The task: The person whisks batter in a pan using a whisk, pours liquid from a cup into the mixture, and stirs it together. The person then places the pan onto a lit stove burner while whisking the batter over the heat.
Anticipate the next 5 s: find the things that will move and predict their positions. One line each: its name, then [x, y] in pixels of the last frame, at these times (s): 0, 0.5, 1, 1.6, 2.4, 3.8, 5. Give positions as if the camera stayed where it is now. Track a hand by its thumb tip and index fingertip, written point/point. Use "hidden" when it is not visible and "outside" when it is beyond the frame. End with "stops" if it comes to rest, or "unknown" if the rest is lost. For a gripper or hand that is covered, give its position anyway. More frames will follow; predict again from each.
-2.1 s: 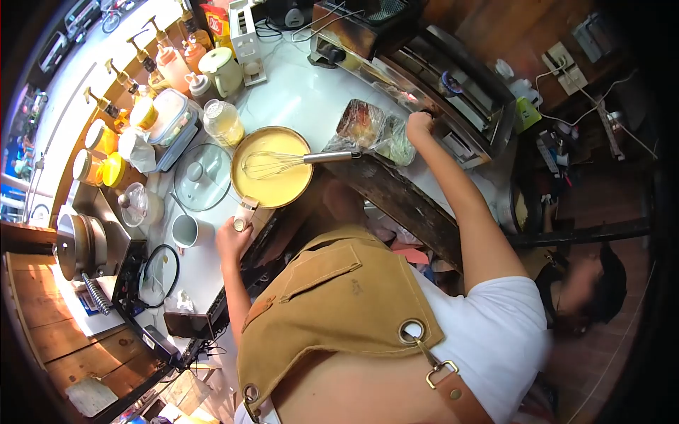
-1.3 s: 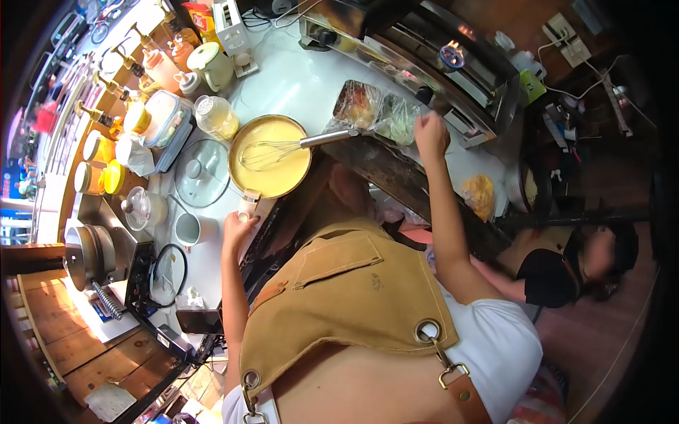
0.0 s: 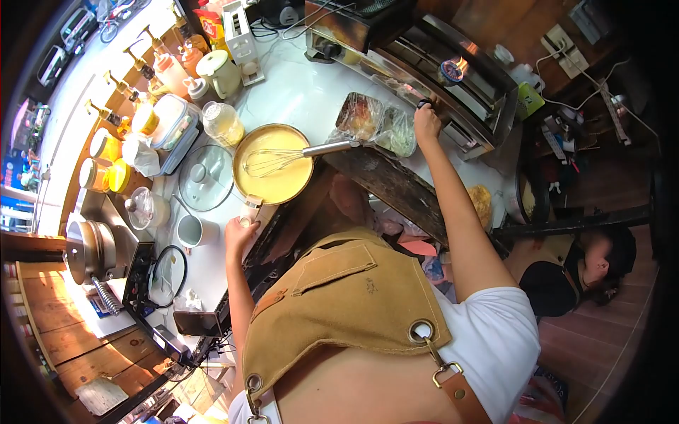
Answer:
right hand: [422, 108]/[426, 110] [420, 107]/[426, 110] [420, 106]/[426, 111] [418, 106]/[426, 112] [419, 112]/[425, 116] [395, 163]/[396, 169] [398, 147]/[404, 150]

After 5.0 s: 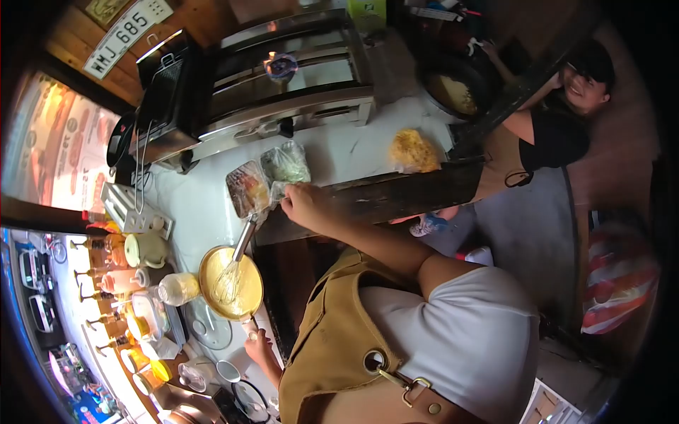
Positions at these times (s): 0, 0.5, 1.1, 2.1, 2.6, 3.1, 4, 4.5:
frying pan of yellow batter: [230, 283] [230, 283] [231, 284] [225, 223] [241, 113] [266, 61] [275, 58] [281, 55]
metal whisk: [236, 261] [236, 261] [236, 261] [252, 197] [288, 94] [312, 43] [310, 37] [316, 41]
left hand: [262, 330]/[262, 333] [264, 329]/[264, 333] [263, 333]/[264, 337] [226, 299]/[223, 298] [225, 192]/[220, 198] [254, 121]/[250, 128] [277, 101]/[266, 119] [279, 98]/[271, 118]
right hand: [284, 200]/[291, 196] [308, 190]/[312, 189] [293, 201]/[297, 202] [278, 183]/[284, 191] [324, 76]/[320, 77] [324, 30]/[332, 29] [327, 19]/[322, 24] [321, 24]/[326, 24]

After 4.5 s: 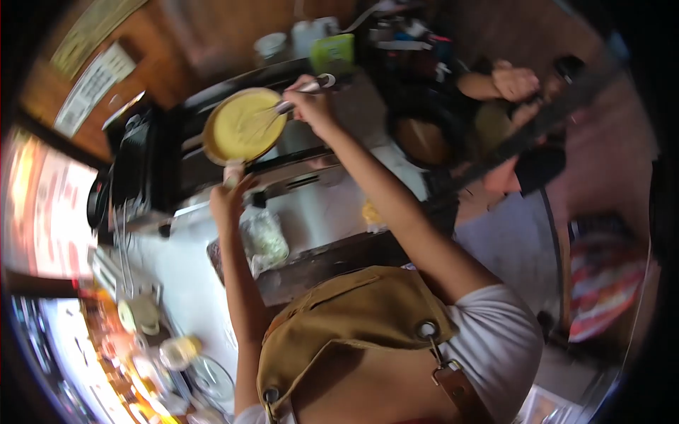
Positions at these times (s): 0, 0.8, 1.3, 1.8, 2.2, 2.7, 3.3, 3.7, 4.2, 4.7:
metal whisk: [280, 109] [281, 96] [273, 101] [261, 113] [267, 99] [252, 111] [246, 109] [240, 111] [233, 107] [251, 100]
right hand: [284, 93]/[289, 93] [278, 89]/[284, 89] [279, 90]/[281, 89] [275, 89]/[282, 90] [278, 78]/[282, 78] [266, 88]/[268, 88] [259, 90]/[262, 90] [247, 89]/[252, 88] [244, 84]/[248, 86] [259, 81]/[263, 82]

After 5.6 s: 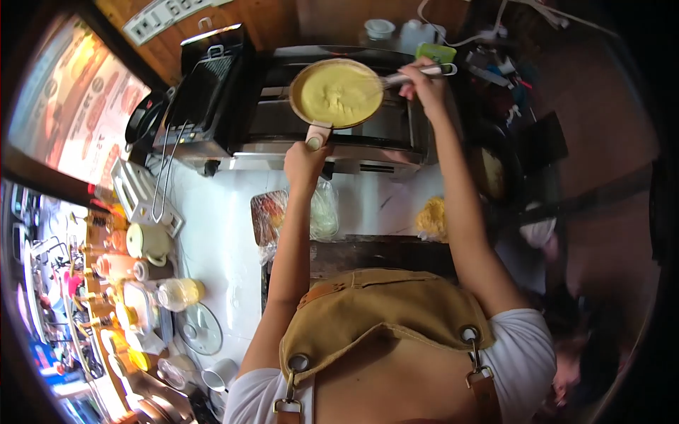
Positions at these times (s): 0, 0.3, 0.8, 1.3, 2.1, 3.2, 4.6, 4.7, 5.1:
metal whisk: [387, 82] [394, 83] [382, 92] [393, 80] [380, 88] [376, 85] [369, 89] [378, 80] [378, 84]
right hand: [399, 69]/[404, 72] [402, 73]/[407, 76] [388, 81]/[394, 84] [390, 76]/[397, 78] [382, 79]/[389, 81] [374, 81]/[381, 81] [371, 81]/[379, 84] [374, 78]/[381, 80] [377, 75]/[384, 78]

